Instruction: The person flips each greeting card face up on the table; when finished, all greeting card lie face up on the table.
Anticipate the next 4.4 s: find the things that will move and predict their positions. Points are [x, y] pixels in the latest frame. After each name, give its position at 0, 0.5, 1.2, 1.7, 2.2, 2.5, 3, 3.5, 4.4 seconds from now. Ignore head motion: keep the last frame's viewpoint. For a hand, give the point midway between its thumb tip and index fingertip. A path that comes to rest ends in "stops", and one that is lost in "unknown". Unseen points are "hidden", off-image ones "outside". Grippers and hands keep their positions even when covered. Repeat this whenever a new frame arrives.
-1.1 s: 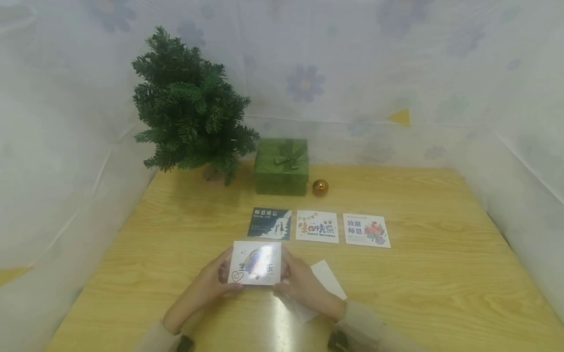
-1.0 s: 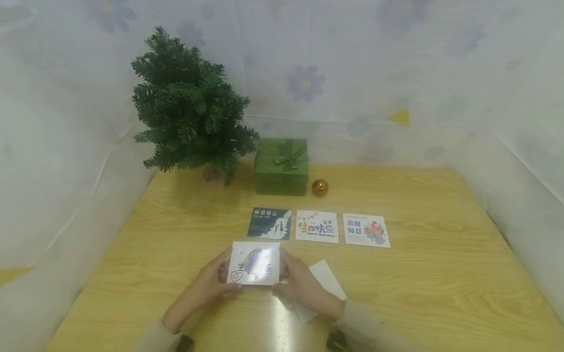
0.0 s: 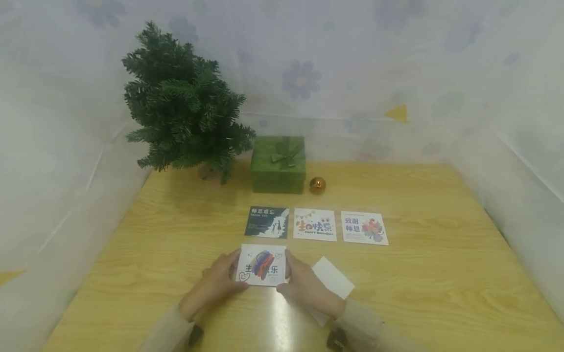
white card with red calligraphy: [323, 290] [323, 290] [323, 290] [323, 290] [323, 290] [324, 290] [323, 289] [324, 291] [328, 273]
left hand: [247, 268] [247, 265] [248, 265] [261, 263] [305, 276] [307, 291] [309, 291] [310, 295] [312, 271]
right hand: [282, 269] [283, 268] [284, 266] [299, 262] [345, 284] [350, 289] [347, 288] [345, 288] [352, 264]

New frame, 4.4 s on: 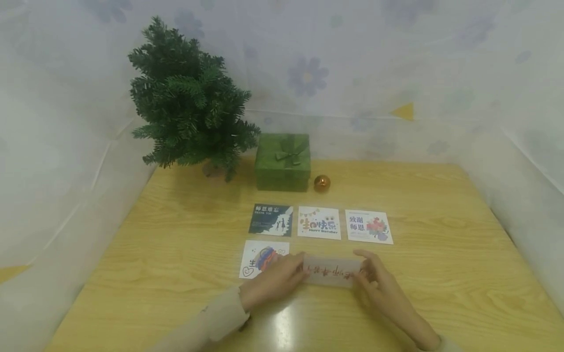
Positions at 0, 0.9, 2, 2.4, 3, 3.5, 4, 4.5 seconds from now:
white card with red calligraphy: [334, 272] [327, 291] [337, 249] [335, 250] [331, 252] [319, 259] stops
left hand: [316, 270] [326, 263] [315, 248] [314, 247] [315, 251] [304, 268] stops
right hand: [357, 264] [345, 266] [361, 250] [358, 253] [354, 258] [341, 265] stops

